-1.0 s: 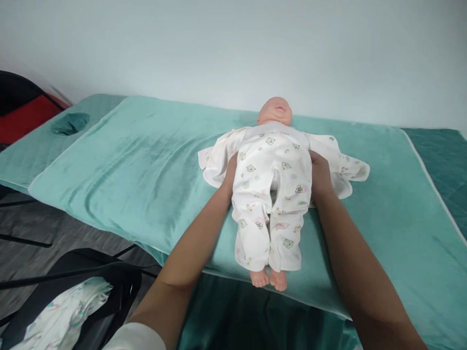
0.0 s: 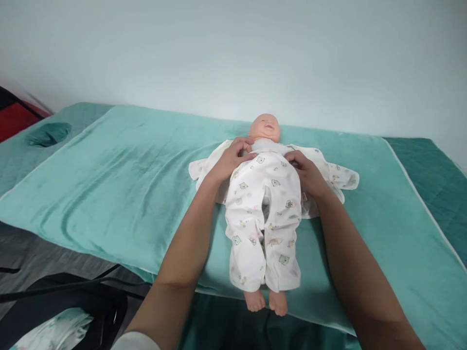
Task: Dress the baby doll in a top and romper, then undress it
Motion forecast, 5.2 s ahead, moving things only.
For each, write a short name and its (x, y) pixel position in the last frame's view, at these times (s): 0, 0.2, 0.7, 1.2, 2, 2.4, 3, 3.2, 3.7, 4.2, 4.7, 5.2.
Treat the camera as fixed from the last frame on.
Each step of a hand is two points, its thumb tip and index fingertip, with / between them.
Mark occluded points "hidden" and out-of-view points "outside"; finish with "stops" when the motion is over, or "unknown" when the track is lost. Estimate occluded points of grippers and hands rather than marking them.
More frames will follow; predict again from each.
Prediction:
white patterned baby pants: (264, 214) (264, 215) (267, 205) (265, 206) (265, 204) (266, 203) (267, 210) (268, 212) (266, 210) (266, 216) stops
left hand: (256, 154)/(250, 156) (257, 154)/(247, 156) (252, 141)/(245, 144) (255, 142)/(246, 146) (246, 148)/(251, 148) (235, 179)/(240, 171) (230, 198)/(236, 194) (229, 199)/(237, 196) (228, 195)/(236, 194) (225, 191)/(234, 190) stops
right hand: (284, 167)/(286, 165) (285, 167)/(285, 166) (284, 149)/(290, 151) (277, 148)/(284, 153) (285, 151)/(275, 147) (294, 185)/(287, 170) (299, 240)/(296, 226) (274, 291)/(268, 286) (260, 278)/(258, 276) (285, 309)/(276, 303) (290, 303)/(290, 313) (282, 321)/(269, 305)

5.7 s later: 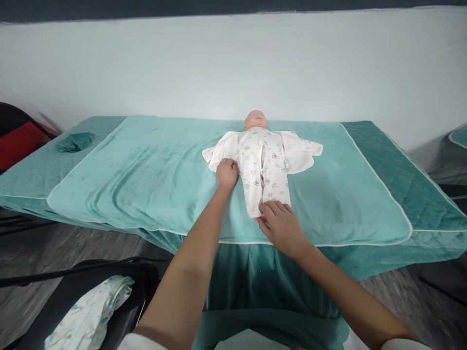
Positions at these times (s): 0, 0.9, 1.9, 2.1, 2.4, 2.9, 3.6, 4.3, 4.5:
white patterned baby top: (294, 151) (294, 149) (293, 148) (292, 148) (293, 148) (292, 149) (293, 150) (291, 153) (284, 145)
left hand: (231, 165)/(237, 166) (247, 178)/(251, 174) (248, 177)/(250, 171) (249, 179)/(252, 173) (250, 176)/(253, 169) (251, 176)/(253, 168) (240, 179)/(240, 183) (217, 162)/(213, 159) (215, 161)/(209, 158)
right hand: (260, 216)/(259, 212) (280, 178)/(275, 172) (275, 174)/(273, 168) (275, 175)/(274, 173) (276, 173)/(271, 171) (272, 172)/(268, 168) (274, 176)/(276, 180) (302, 159)/(307, 159) (289, 135)/(292, 133)

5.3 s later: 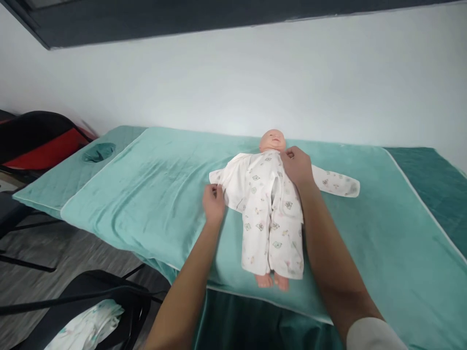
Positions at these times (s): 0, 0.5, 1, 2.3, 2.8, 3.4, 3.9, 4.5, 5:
left hand: (219, 186)/(219, 190) (264, 182)/(263, 187) (265, 156)/(265, 161) (275, 150)/(277, 152) (273, 153)/(277, 150) (271, 156)/(278, 153) (268, 156)/(277, 154) (269, 155)/(276, 154) (267, 157)/(274, 158)
right hand: (284, 155)/(284, 158) (285, 155)/(283, 158) (288, 156)/(281, 153) (279, 153)/(277, 152) (277, 156)/(276, 155) stops

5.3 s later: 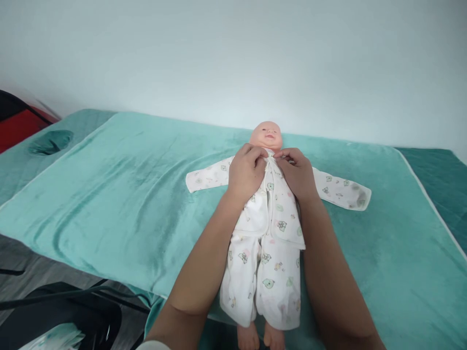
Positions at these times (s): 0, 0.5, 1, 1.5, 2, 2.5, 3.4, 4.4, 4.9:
left hand: (258, 159)/(269, 159) (259, 158)/(271, 156) (258, 158)/(269, 156) (257, 159)/(270, 159) (259, 162)/(271, 155) (259, 161)/(270, 157) (261, 159)/(270, 155) (260, 162)/(271, 159) (268, 172)/(267, 173)
right hand: (279, 160)/(275, 157) (285, 162)/(272, 160) (284, 162)/(270, 160) (283, 160)/(275, 157) (278, 161)/(274, 159) (282, 162)/(271, 161) (279, 160)/(270, 158) (279, 160)/(279, 165) (276, 176)/(282, 182)

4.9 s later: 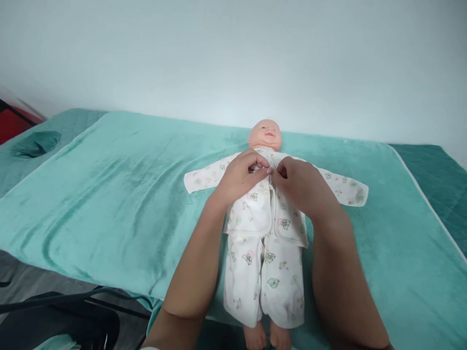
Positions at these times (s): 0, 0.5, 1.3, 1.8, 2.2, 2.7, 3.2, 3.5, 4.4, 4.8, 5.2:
left hand: (269, 170)/(269, 172) (267, 166)/(267, 170) (265, 162)/(263, 166) (265, 164)/(264, 166) (267, 164)/(266, 165) (268, 170)/(266, 165) (267, 170)/(268, 169) (272, 190)/(267, 192) (273, 195)/(267, 194) stops
right hand: (277, 174)/(284, 181) (276, 165)/(279, 172) (270, 164)/(272, 169) (267, 169)/(269, 166) (265, 175)/(269, 171) (265, 180)/(269, 171) (272, 193)/(284, 201) (277, 193)/(294, 206) (270, 192)/(277, 209) (273, 192)/(278, 209) (273, 190)/(275, 206)

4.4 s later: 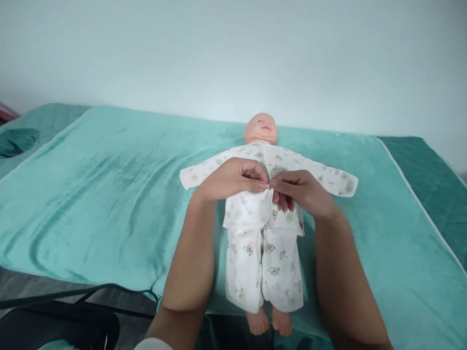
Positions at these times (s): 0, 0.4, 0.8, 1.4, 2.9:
left hand: (271, 186)/(265, 186) (272, 186)/(265, 186) (274, 186)/(265, 185) (272, 192)/(263, 186) (260, 157)/(264, 157)
right hand: (268, 183)/(275, 200) (271, 183)/(276, 200) (271, 181)/(273, 197) (270, 184)/(275, 195) (283, 172)/(282, 175)

